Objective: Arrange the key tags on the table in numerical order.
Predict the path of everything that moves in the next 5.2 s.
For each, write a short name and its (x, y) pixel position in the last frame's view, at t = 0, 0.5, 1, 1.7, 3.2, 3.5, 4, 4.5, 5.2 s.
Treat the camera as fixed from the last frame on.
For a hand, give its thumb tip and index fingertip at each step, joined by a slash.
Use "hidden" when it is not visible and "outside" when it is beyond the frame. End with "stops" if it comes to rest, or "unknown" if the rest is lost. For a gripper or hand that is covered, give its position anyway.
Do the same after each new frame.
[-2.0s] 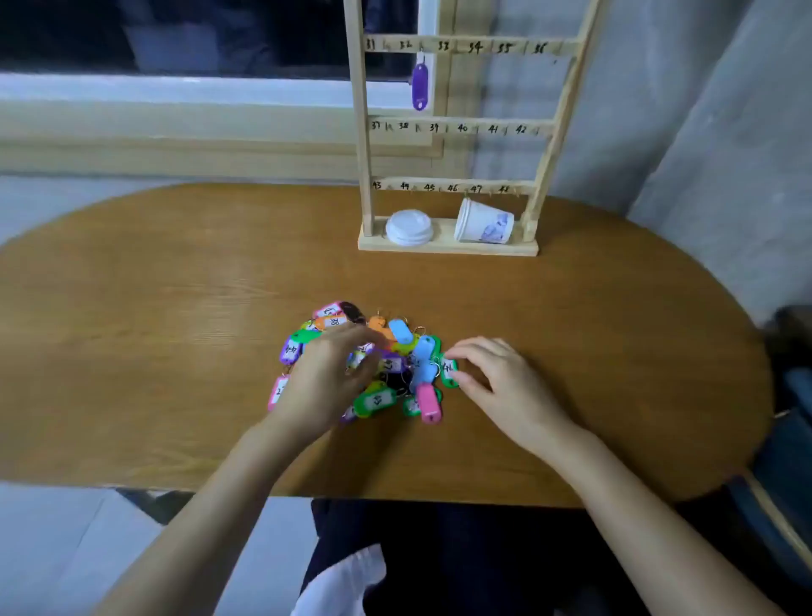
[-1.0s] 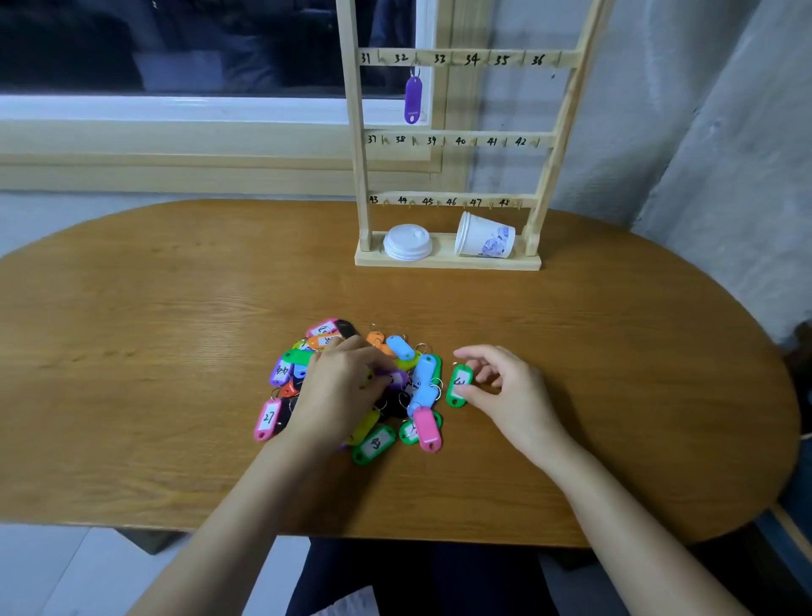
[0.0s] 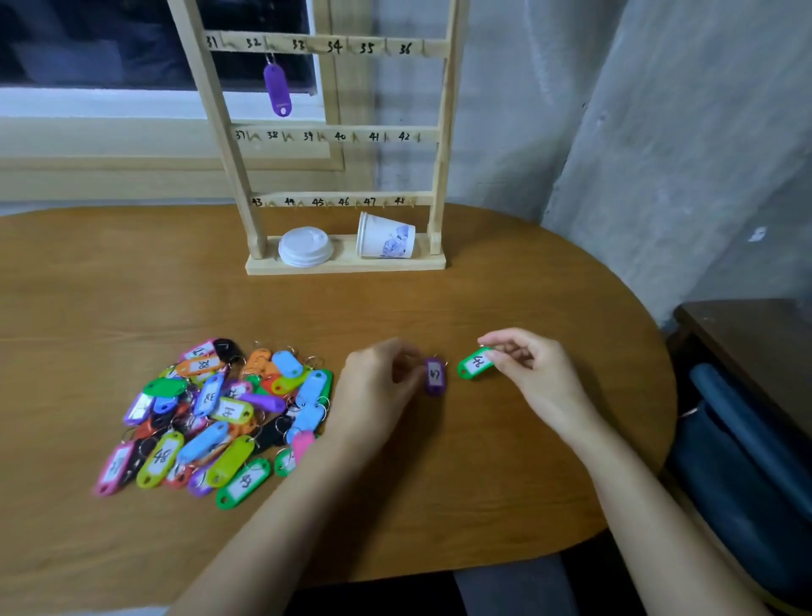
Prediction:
green key tag 46: (477, 363) (405, 377) (437, 372) (450, 361) stops
purple key tag 47: (435, 375) (432, 377) (474, 376) (472, 366) stops
light blue key tag 40: (311, 387) (311, 387) (311, 387) (319, 387) (343, 356) (361, 343) (376, 342) (382, 368) (371, 375)
light blue key tag 34: (306, 420) (306, 420) (306, 420) hidden (292, 400) (284, 391) (280, 374) (275, 357) (277, 361)
left hand: (419, 368)/(422, 356) (384, 384)/(394, 378) (440, 403)/(448, 379) (337, 378)/(343, 361) (308, 406)/(301, 384) (296, 396)/(295, 373) (291, 353)/(293, 341) (286, 355)/(289, 336) (286, 360)/(288, 352)
right hand: (489, 352)/(476, 340) (445, 377)/(435, 359) (483, 401)/(471, 381) (394, 399)/(385, 383) (357, 356)/(349, 351) (372, 350)/(362, 341) (383, 356)/(376, 346) (382, 381)/(394, 357) (330, 364)/(328, 345)

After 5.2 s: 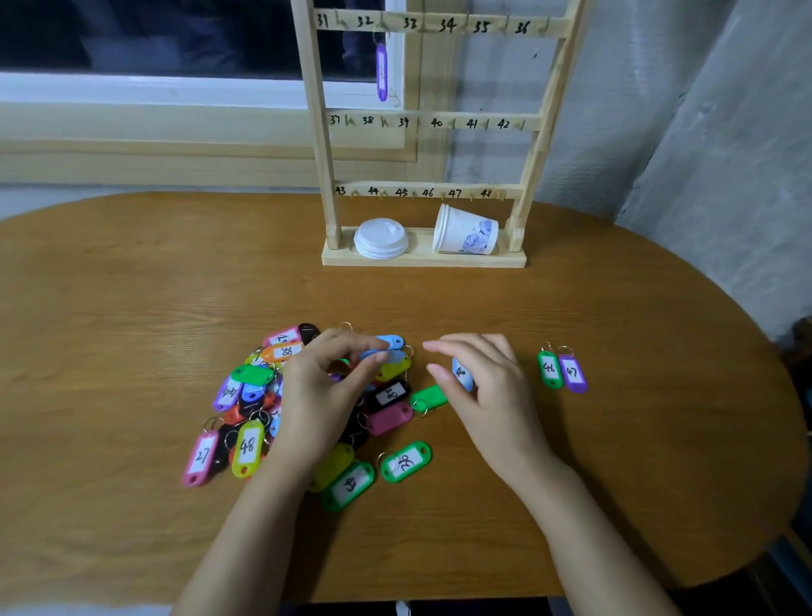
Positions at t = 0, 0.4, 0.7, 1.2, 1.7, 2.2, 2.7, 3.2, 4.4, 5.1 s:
light blue key tag 34: (381, 356) (409, 366) (480, 340) (477, 346) (471, 342) (496, 283) (487, 285) stops
green key tag 40: (428, 399) (428, 399) (435, 397) (401, 381) (397, 352) (400, 300) (379, 299) (384, 303) (469, 324) (469, 402)
black key tag 28: (388, 394) (388, 394) (386, 380) (382, 361) (380, 345) (387, 352) (387, 352) (387, 352) (390, 328) (390, 319)
left hand: (386, 355)/(388, 347) (402, 372)/(408, 353) (435, 384)/(435, 370) (411, 389)/(421, 364) (415, 357)/(414, 351) (413, 274)/(410, 287) (380, 293)/(380, 260) (384, 295)/(388, 281) (392, 329)/(389, 323) (389, 323)/(386, 317)
right hand: (432, 362)/(426, 342) (426, 367)/(423, 360) (489, 340)/(480, 326) (486, 346)/(479, 333) (478, 339)/(470, 323) (499, 275)/(481, 263) (489, 280)/(483, 267) (469, 290)/(464, 272) (469, 324)/(471, 309) (465, 389)/(467, 375)

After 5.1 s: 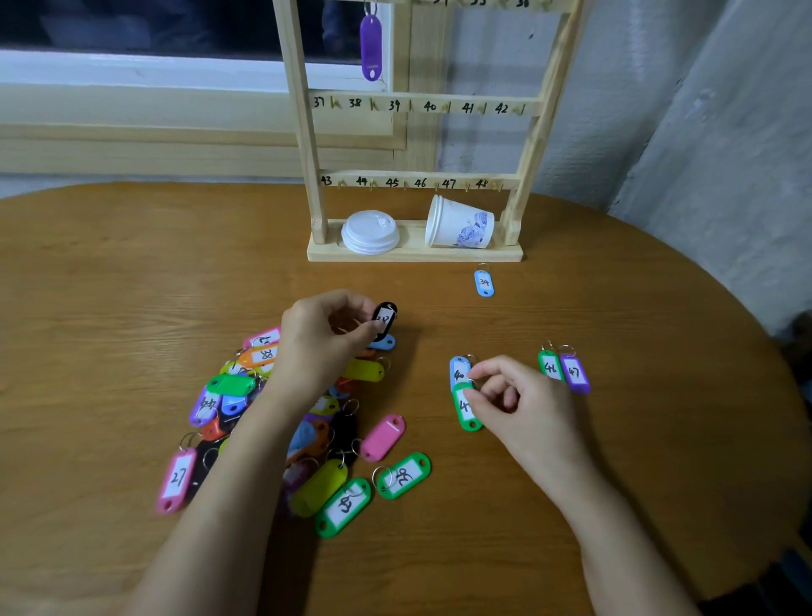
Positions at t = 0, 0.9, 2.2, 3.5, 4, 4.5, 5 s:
green key tag 40: (468, 406) (455, 360) stops
black key tag 28: (383, 320) (385, 318) (497, 288) (438, 273) (411, 283) stops
light blue key tag 35: (383, 342) (383, 342) (373, 330) (352, 286) (346, 287) (372, 297) (427, 278)
left hand: (382, 325)/(379, 318) (382, 324)/(382, 316) (373, 340)/(382, 325) (359, 300)/(354, 275) (356, 300)/(351, 276) (372, 308)/(372, 296) (352, 326)/(352, 312)
right hand: (464, 394)/(467, 379) (450, 346)/(444, 319) (499, 290)/(504, 272) (443, 269)/(444, 266) (417, 268)/(426, 260) (386, 310)/(382, 300) (436, 288)/(434, 279)

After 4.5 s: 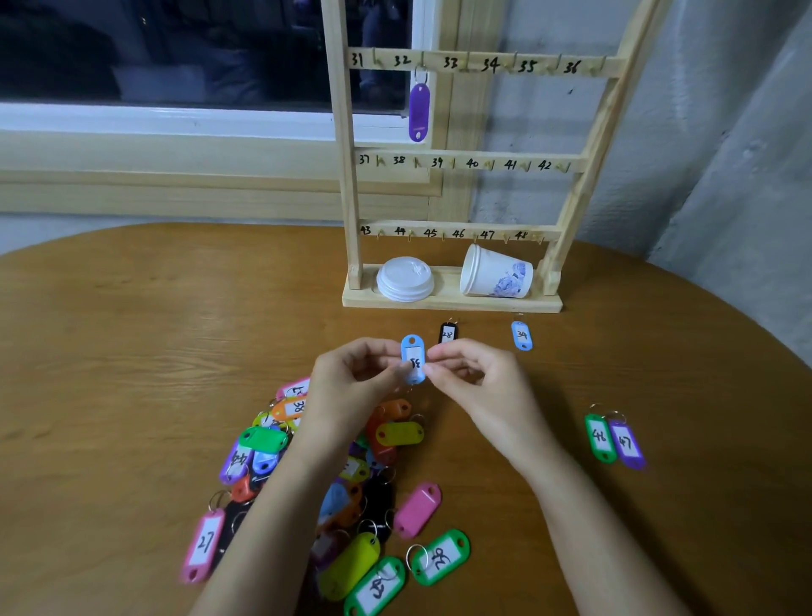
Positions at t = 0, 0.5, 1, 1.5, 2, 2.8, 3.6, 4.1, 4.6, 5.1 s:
light blue key tag 35: (414, 359) (469, 339) (481, 336) (476, 346) (470, 349) (548, 335) (539, 335) stops
orange key tag 25: (393, 409) (393, 409) (392, 398) (390, 387) (389, 376) (396, 350) (409, 361) (468, 351) (479, 346) (453, 339)
orange key tag 39: hidden hidden hidden hidden hidden hidden hidden (360, 397) (367, 390) (350, 346)
left hand: (410, 365)/(410, 353) (388, 381)/(389, 367) (400, 412)/(414, 383) (403, 418)/(415, 387) (400, 377)/(396, 367) (395, 366)/(392, 331) (402, 362)/(405, 349) (354, 361)/(358, 348) (379, 397)/(385, 370) (364, 340)/(355, 345)
right hand: (424, 368)/(421, 358) (476, 345)/(474, 336) (489, 343)/(484, 326) (486, 345)/(480, 321) (480, 348)/(477, 335) (550, 321)/(543, 312) (434, 365)/(427, 356) (470, 359)/(470, 350) (479, 353)/(483, 344) (457, 347)/(456, 338)

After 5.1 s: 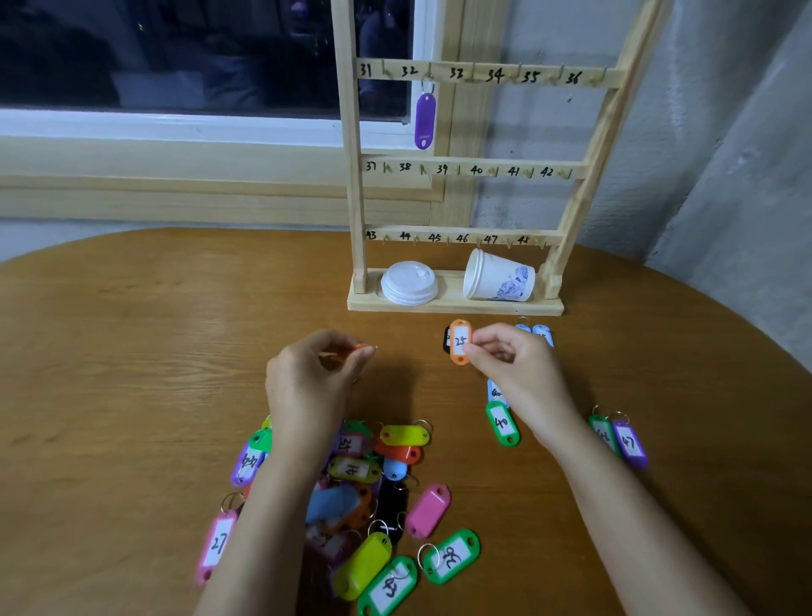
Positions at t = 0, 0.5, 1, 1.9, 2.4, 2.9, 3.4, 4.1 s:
black key tag 28: (448, 339) (448, 339) (448, 339) (436, 340) (419, 342) stops
orange key tag 25: (459, 342) (391, 337) (392, 338) (381, 341) stops
orange key tag 39: (359, 349) (322, 343) (314, 323) (305, 337) (339, 351) (404, 360) (440, 338) (457, 337)
left hand: (372, 343)/(364, 348) (326, 341)/(326, 317) (320, 319)/(319, 296) (312, 335)/(310, 313) (339, 344)/(338, 324) (352, 347)/(350, 330) (344, 382)/(343, 361) (356, 369)/(352, 370)
right hand: (463, 349)/(462, 341) (398, 323)/(404, 313) (376, 360)/(380, 341) (433, 355)/(424, 344) (426, 348)/(416, 337) (412, 374)/(410, 372) (446, 351)/(442, 350) (467, 343)/(462, 335)

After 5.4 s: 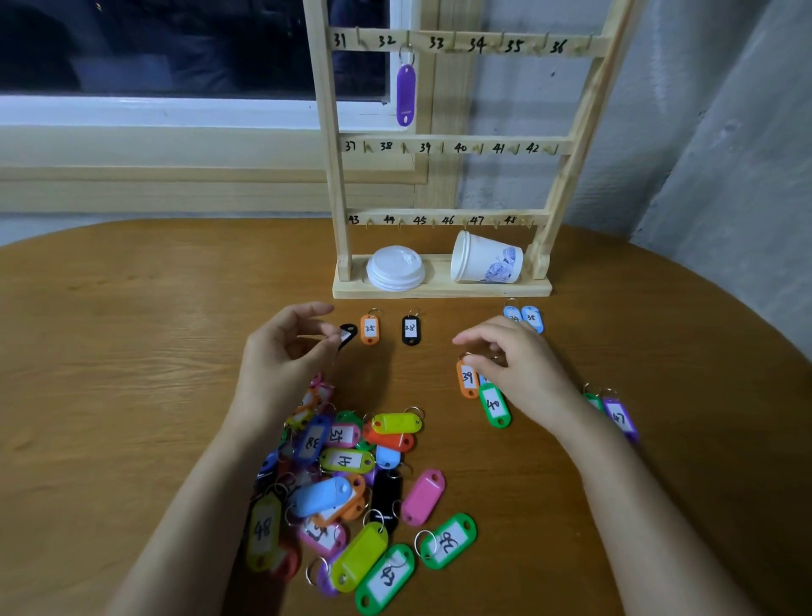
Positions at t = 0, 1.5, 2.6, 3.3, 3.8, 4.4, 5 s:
black key tag 33: (343, 337) (431, 339) (500, 297) (497, 319) stops
yellow key tag 47: (397, 422) (397, 422) (364, 358) (349, 347) (366, 333) (418, 346) (419, 350)
left hand: (338, 339)/(335, 307) (393, 393)/(391, 370) (364, 348)/(363, 339) (347, 339)/(351, 323) (352, 341)/(356, 335) (310, 341)/(311, 331) (320, 386)/(325, 360)
right hand: (468, 356)/(451, 339) (438, 349)/(439, 337) (501, 308)/(503, 299) (504, 308)/(511, 298) (398, 354)/(396, 342) (427, 335)/(424, 324) (427, 339)/(424, 329)

